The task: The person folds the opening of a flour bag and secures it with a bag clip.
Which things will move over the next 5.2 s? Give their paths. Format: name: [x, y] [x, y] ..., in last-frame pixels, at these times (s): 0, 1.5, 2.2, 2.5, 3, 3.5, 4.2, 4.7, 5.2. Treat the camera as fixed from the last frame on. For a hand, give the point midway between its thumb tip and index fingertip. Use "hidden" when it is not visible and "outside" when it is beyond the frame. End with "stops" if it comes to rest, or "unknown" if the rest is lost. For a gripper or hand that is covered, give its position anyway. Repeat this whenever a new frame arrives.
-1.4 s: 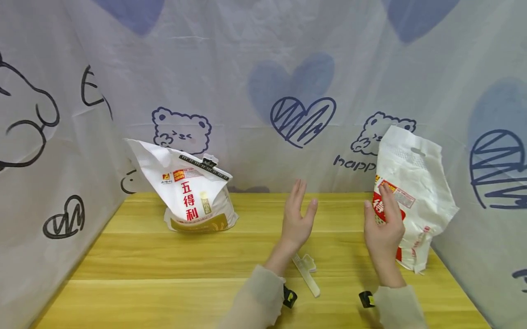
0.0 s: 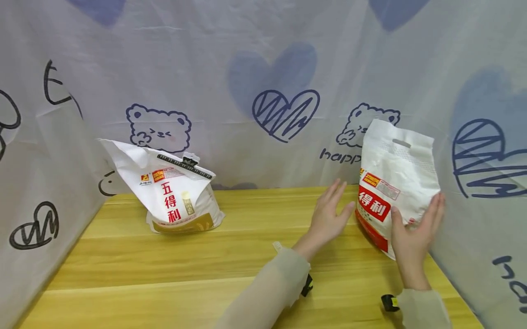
white flour bag with red label: [394, 192] [380, 189] [345, 186] [325, 185] [302, 183] [282, 183] [264, 181] stops
left hand: [344, 190] [350, 194] [320, 195] [304, 195] [284, 195] [266, 196] [249, 197] stops
right hand: [406, 199] [399, 196] [366, 187] [349, 183] [325, 179] [305, 175] [289, 172] [295, 174] [301, 172]

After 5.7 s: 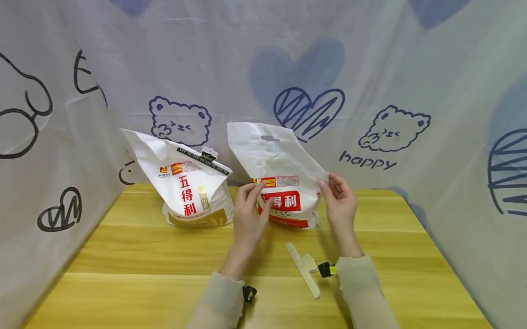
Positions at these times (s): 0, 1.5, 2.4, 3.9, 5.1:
left hand: [267, 189] [284, 134] [279, 143] [278, 149] [278, 149]

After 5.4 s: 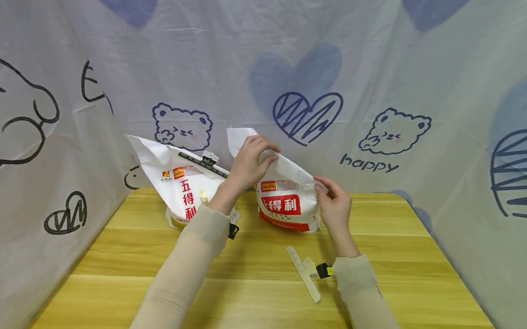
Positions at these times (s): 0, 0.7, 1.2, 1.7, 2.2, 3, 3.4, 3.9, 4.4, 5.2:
cream white bag clip: [305, 273] [305, 273] [305, 273] [305, 273] [305, 273] [305, 273] [305, 273] [304, 271] [304, 270] [304, 261]
right hand: [312, 181] [312, 182] [314, 185] [318, 199] [311, 221] [302, 255] [302, 258] [302, 258] [303, 256] [306, 251]

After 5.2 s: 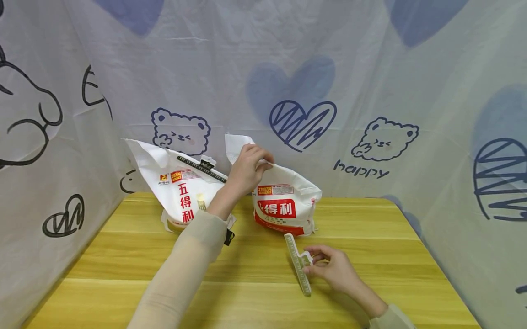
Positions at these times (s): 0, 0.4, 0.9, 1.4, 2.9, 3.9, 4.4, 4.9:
cream white bag clip: [300, 263] [302, 255] [307, 242] [315, 227] [319, 190] [312, 169] [303, 172] [297, 178]
right hand: [301, 254] [303, 246] [309, 235] [317, 221] [322, 187] [315, 169] [305, 171] [297, 174]

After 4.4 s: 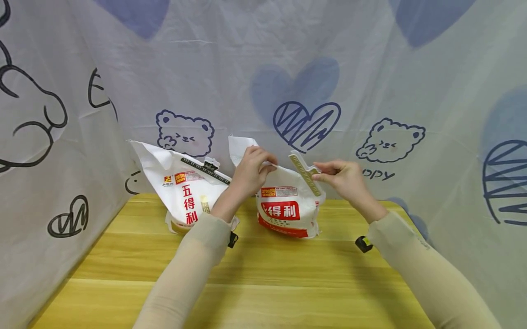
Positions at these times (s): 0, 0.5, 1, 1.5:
cream white bag clip: [307, 174] [300, 180] [298, 183] [298, 183]
right hand: [309, 172] [301, 176] stops

